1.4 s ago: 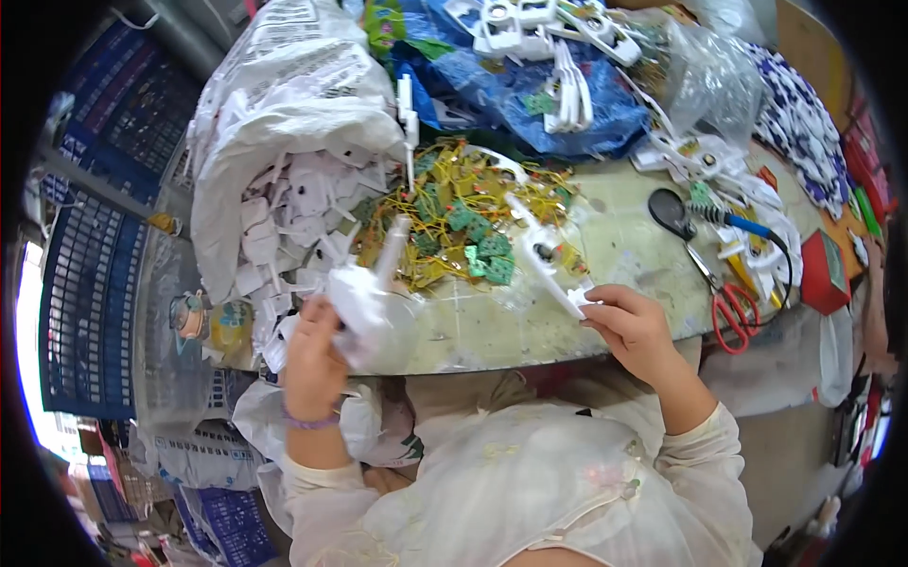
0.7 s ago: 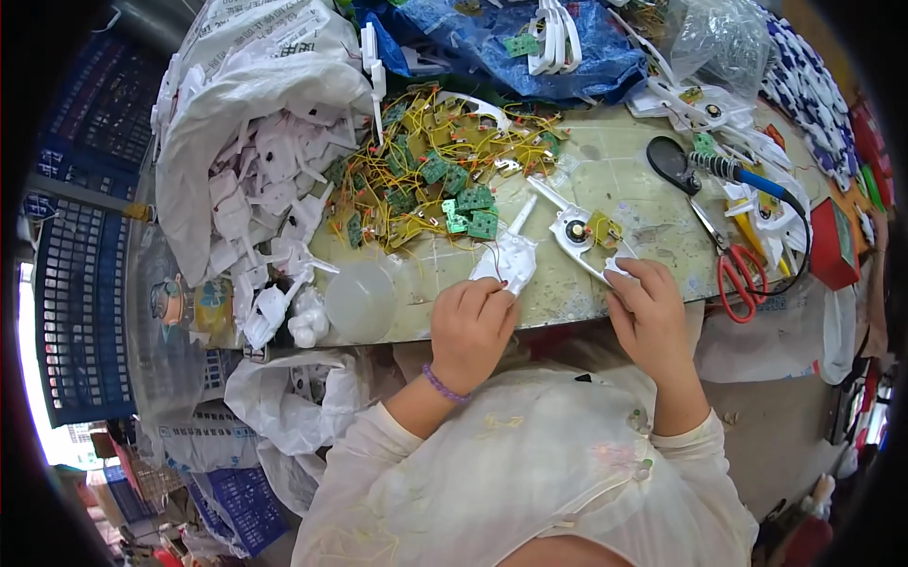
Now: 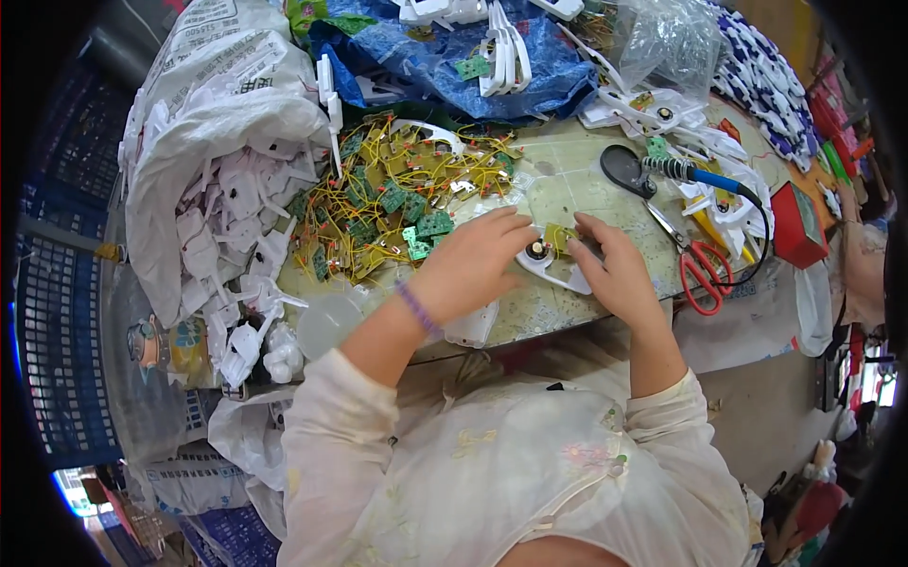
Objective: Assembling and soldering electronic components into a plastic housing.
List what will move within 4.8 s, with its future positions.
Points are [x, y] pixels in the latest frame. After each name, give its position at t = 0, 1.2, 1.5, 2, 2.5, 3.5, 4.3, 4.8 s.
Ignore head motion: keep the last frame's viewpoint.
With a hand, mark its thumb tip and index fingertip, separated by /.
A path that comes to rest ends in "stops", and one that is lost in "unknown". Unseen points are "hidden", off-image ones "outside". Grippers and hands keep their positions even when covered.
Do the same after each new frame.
white plastic back housing with red wires: [472, 323] [472, 323] [472, 323] [472, 323] [472, 323] [471, 301] [465, 299] [463, 292]
white plastic front housing with speaker: [546, 259] [552, 250] [549, 253] [558, 251] [538, 252] [527, 217] stops
small green circuit board: [559, 240] [556, 239] [557, 240] [565, 233] [569, 248] [541, 265] stops
left hand: [516, 281]/[533, 236] [541, 235]/[528, 227] [544, 233]/[532, 227] [546, 227]/[547, 216] [512, 267]/[534, 209] [458, 272]/[435, 292] [420, 288]/[421, 254] [454, 307]/[450, 305]
right hand: [573, 254]/[579, 218] [578, 252]/[577, 235] [576, 256]/[575, 241] [581, 250]/[582, 235] [571, 261]/[570, 230] [562, 271]/[565, 258] [510, 298]/[515, 284] [470, 298]/[473, 281]

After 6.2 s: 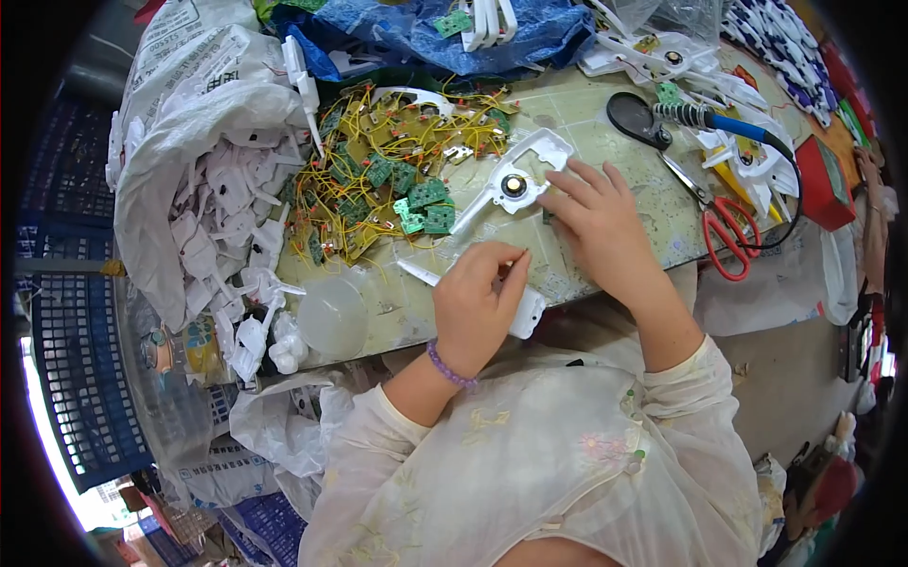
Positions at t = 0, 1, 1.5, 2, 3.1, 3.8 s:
white plastic back housing with red wires: [514, 303] [546, 271] stops
left hand: [524, 261]/[515, 259] [537, 252]/[537, 242] [539, 250]/[536, 241] [537, 250]/[533, 245] [529, 242]/[527, 237] [535, 246]/[531, 241]
right hand: [560, 229]/[550, 209] [561, 227]/[566, 197] [554, 250]/[562, 243] [556, 249]/[553, 235] [562, 277]/[565, 269] [559, 265]/[565, 247]

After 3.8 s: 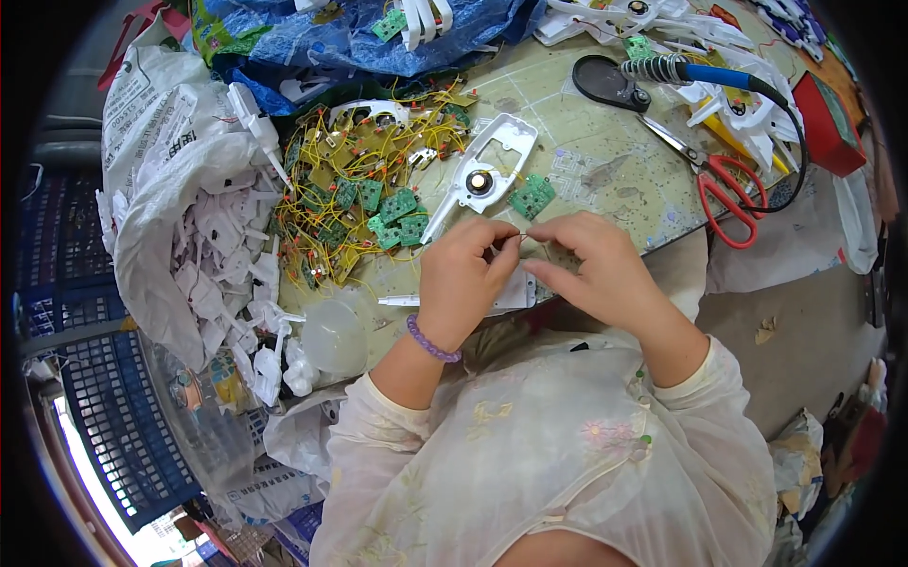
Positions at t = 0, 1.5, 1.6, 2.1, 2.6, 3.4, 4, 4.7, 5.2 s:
blue and black soldering iron: [707, 74] [707, 74] [707, 74] [707, 74] [707, 74] [707, 74] [707, 74] [692, 284] [638, 295]
left hand: [514, 242]/[509, 236] [500, 234]/[501, 227] [499, 233]/[498, 226] [491, 243]/[493, 229] [503, 257]/[503, 246] [509, 248]/[508, 239] [516, 255]/[517, 243] [510, 224]/[508, 219] [510, 224]/[509, 216]
right hand: [539, 258]/[544, 238] [520, 241]/[520, 232] [515, 244]/[515, 235] [504, 243]/[501, 236] [519, 251]/[510, 241] [552, 224]/[555, 205] [689, 88]/[715, 75] [718, 314]/[731, 288] [646, 325]/[659, 306]

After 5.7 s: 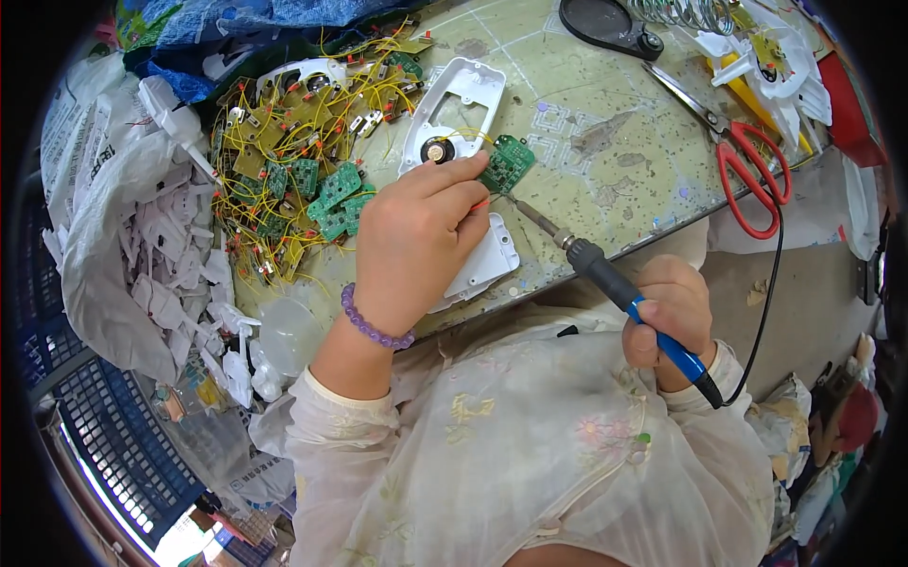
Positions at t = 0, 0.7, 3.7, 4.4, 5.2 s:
blue and black soldering iron: [621, 291] [617, 289] [651, 292] [655, 281] [658, 264]
left hand: [476, 201]/[477, 191] [477, 205]/[478, 195] [472, 240]/[471, 212] [486, 206]/[485, 198] [502, 192]/[500, 189]
right hand: [621, 322]/[636, 310] [616, 321]/[629, 306] [657, 326]/[673, 303] [663, 308]/[680, 288] [662, 293]/[681, 268]

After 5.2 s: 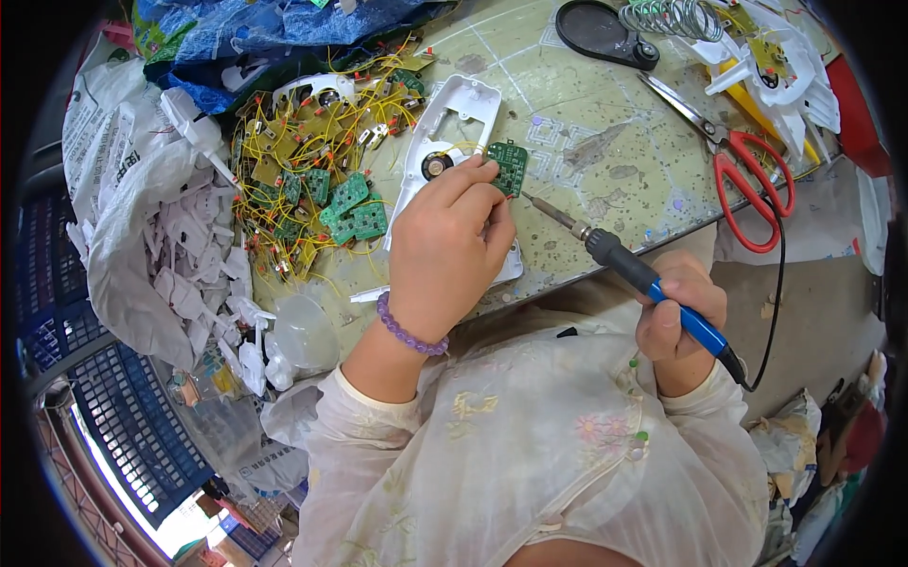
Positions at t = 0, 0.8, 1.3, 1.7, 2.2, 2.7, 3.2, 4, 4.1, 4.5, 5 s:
white plastic back housing with red wires: [502, 264] [502, 264] [502, 264] [502, 264] [502, 264] [502, 264] [502, 264] [502, 264] [440, 220] [462, 225] [477, 233]
white plastic front housing with speaker: [443, 149] [443, 149] [443, 149] [443, 149] [443, 149] [447, 150] [474, 133] [419, 234] [428, 240] [446, 242] [466, 233]
small green circuit board: [505, 169] [504, 167] [502, 169] [504, 167] [509, 168] [499, 175] [505, 176] [428, 284] [429, 289] hidden hidden
blue and black soldering iron: [643, 276] [638, 266] [617, 291] [636, 288] [856, 200] [746, 31] [748, 38] stops
left hand: [499, 203]/[496, 200] [500, 204]/[498, 196] [499, 205]/[497, 197] [501, 203]/[499, 195] [505, 204]/[501, 198] [423, 193]/[409, 172] [466, 187]/[431, 136] [395, 288]/[371, 247] [411, 296]/[380, 255] [448, 294]/[385, 232] [484, 291]/[422, 200]
right hand: [649, 305]/[668, 281] [647, 294]/[662, 272] [614, 321]/[629, 309] [637, 328]/[654, 312] [875, 229]/[871, 209] [701, 34]/[718, 24] [530, 169]/[537, 134] [463, 283]/[471, 262] [463, 282]/[472, 260] [468, 301]/[468, 284] [500, 323]/[494, 314]

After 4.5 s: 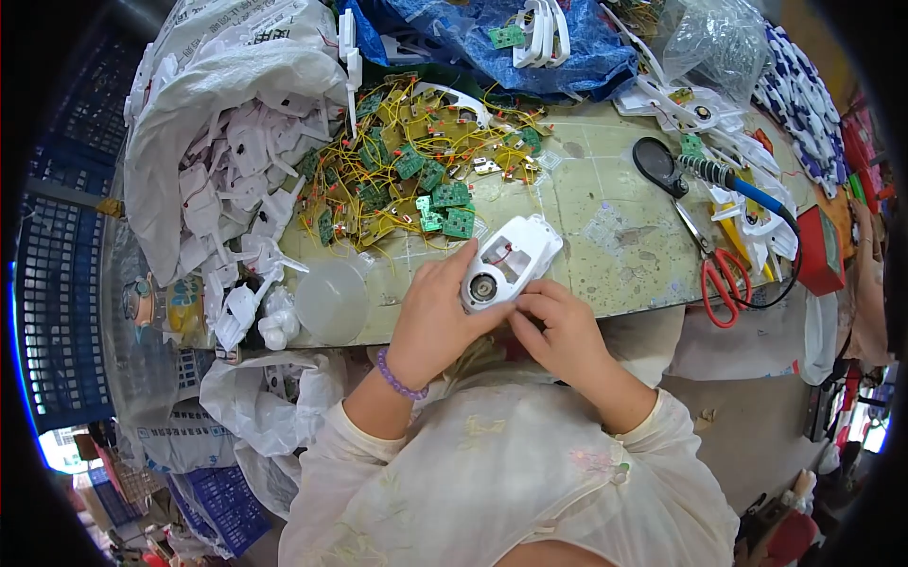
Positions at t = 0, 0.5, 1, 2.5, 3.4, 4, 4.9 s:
white plastic back housing with red wires: [522, 258] [531, 269] [410, 373] hidden hidden hidden hidden
white plastic front housing with speaker: [505, 266] [524, 265] [396, 366] hidden hidden hidden hidden
white plastic back housing with red wires: hidden hidden hidden [257, 227] [497, 291] [480, 294] [480, 294]
left hand: [501, 305]/[469, 237] [530, 311]/[511, 225] [378, 397]/[387, 315] [257, 233]/[252, 219] [451, 283]/[428, 258] [449, 308]/[390, 282] [463, 335]/[458, 326]
right hand: [512, 316]/[516, 303] [540, 337]/[541, 327] [634, 326]/[627, 322] [558, 345]/[556, 342] [527, 341]/[536, 277] [562, 17]/[567, 5] outside

